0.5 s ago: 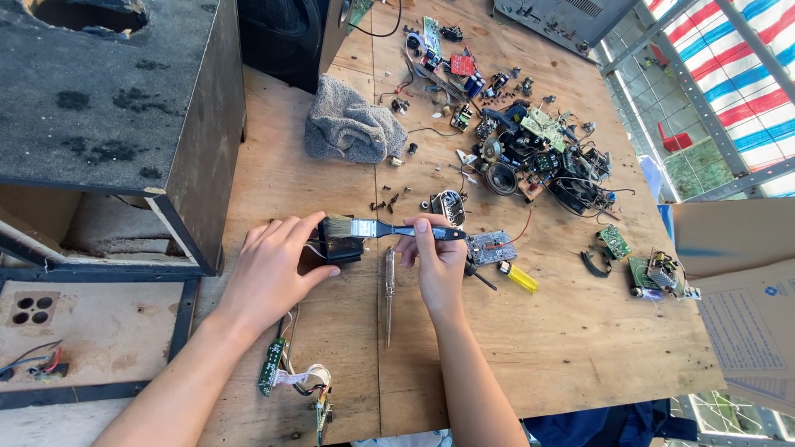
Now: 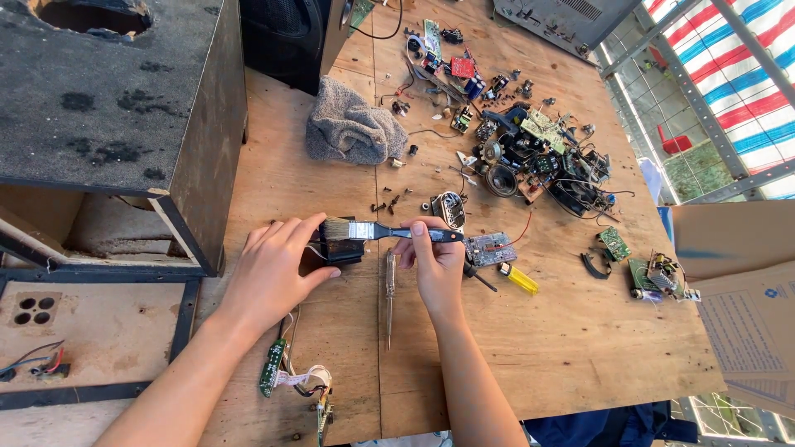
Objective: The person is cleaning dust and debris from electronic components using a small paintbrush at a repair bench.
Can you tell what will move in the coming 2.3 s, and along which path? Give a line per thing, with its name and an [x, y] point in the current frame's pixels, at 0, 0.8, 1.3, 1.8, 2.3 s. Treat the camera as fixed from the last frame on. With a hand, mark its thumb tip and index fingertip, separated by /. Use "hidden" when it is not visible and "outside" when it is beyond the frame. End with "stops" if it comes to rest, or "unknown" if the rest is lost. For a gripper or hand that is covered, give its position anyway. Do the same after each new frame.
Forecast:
left hand: [332, 275]/[324, 218] [331, 275]/[324, 217] [331, 275]/[325, 217] [334, 274]/[324, 216] [335, 266]/[313, 194]

